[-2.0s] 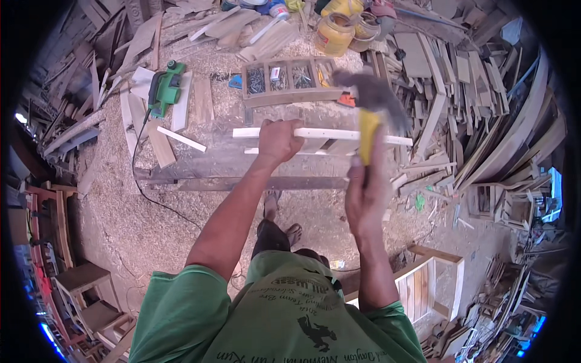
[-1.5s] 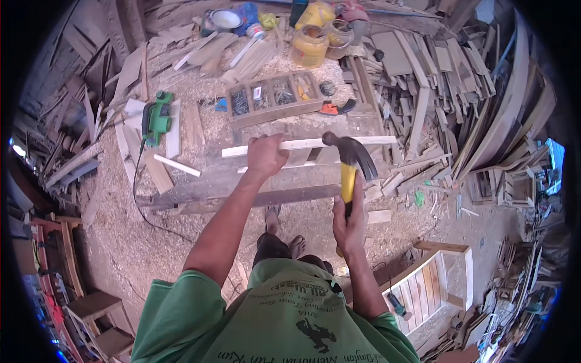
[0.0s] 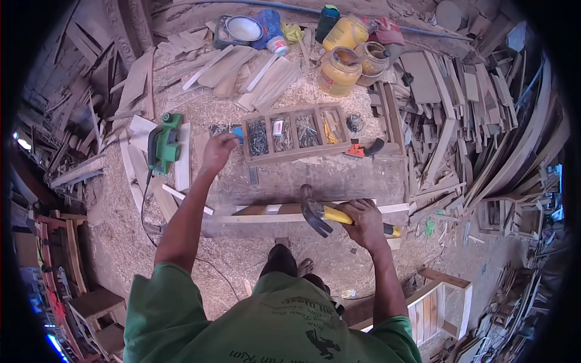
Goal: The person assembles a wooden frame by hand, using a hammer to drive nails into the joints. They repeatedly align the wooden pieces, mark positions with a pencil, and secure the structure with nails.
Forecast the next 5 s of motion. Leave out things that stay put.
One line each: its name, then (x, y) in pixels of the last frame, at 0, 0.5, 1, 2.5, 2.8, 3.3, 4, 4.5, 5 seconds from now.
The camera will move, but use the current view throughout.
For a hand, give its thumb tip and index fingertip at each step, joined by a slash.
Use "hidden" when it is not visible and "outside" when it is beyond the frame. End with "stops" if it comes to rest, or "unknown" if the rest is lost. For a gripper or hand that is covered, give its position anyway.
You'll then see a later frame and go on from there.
claw hammer with yellow and black handle: (340, 216) (342, 203) (343, 187) (367, 226) (359, 226) (368, 244) (364, 243) (360, 228) (357, 223)
wooden frame of two rails with crosspieces: (304, 213) (305, 204) (317, 199) (315, 205) (313, 205) (316, 196) stops
left hand: (236, 142)/(237, 137) (260, 137)/(257, 136) (255, 126)/(254, 125) (329, 197)/(328, 193) (328, 198)/(328, 194) (317, 199)/(320, 185) (321, 201)/(321, 187) (321, 200)/(319, 187) (314, 199)/(315, 184)
right hand: (343, 222)/(340, 209) (340, 212)/(340, 198) (339, 200)/(342, 187) (363, 243)/(375, 219) (356, 242)/(366, 219) (367, 245)/(374, 225) (359, 247)/(376, 225) (355, 238)/(373, 213) (354, 237)/(369, 211)

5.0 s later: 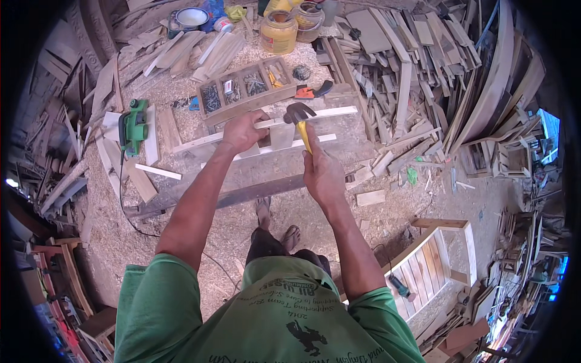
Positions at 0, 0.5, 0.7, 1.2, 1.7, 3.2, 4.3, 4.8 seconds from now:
claw hammer with yellow and black handle: (305, 138) (308, 108) (346, 85) (355, 133) (341, 147) (303, 134) (297, 128) (310, 139)
wooden frame of two rails with crosspieces: (268, 133) (267, 134) (264, 135) (262, 137) (262, 138) (247, 140) (247, 140) (256, 142)
left hand: (266, 134)/(264, 122) (270, 133)/(267, 125) (272, 134)/(269, 125) (275, 135)/(272, 125) (274, 135)/(273, 125) (234, 131)/(238, 129) (249, 118)/(251, 114) (269, 130)/(272, 129)
right hand: (307, 155)/(312, 123) (310, 132)/(320, 88) (311, 112)/(337, 63) (313, 137)/(327, 100) (315, 150)/(319, 123) (295, 138)/(302, 141) (288, 129)/(294, 131) (305, 152)/(318, 120)

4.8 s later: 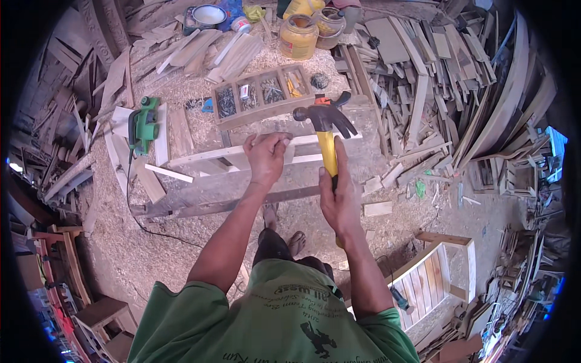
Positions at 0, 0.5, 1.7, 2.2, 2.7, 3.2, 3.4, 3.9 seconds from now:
claw hammer with yellow and black handle: (329, 159) (313, 153) (325, 154) (322, 160) (321, 159) (322, 160) (380, 179) (327, 171)
left hand: (285, 142)/(288, 140) (288, 139)/(288, 138) (294, 146)/(280, 137) (293, 147)/(281, 139) (295, 154)/(283, 143) (292, 149)/(280, 140) (296, 152)/(282, 143) (297, 152)/(283, 142)
right hand: (323, 171)/(338, 139) (318, 176)/(319, 143) (327, 171)/(338, 137) (322, 174)/(329, 140) (322, 174)/(331, 141) (321, 175)/(334, 141) (337, 178)/(362, 146) (326, 182)/(339, 154)

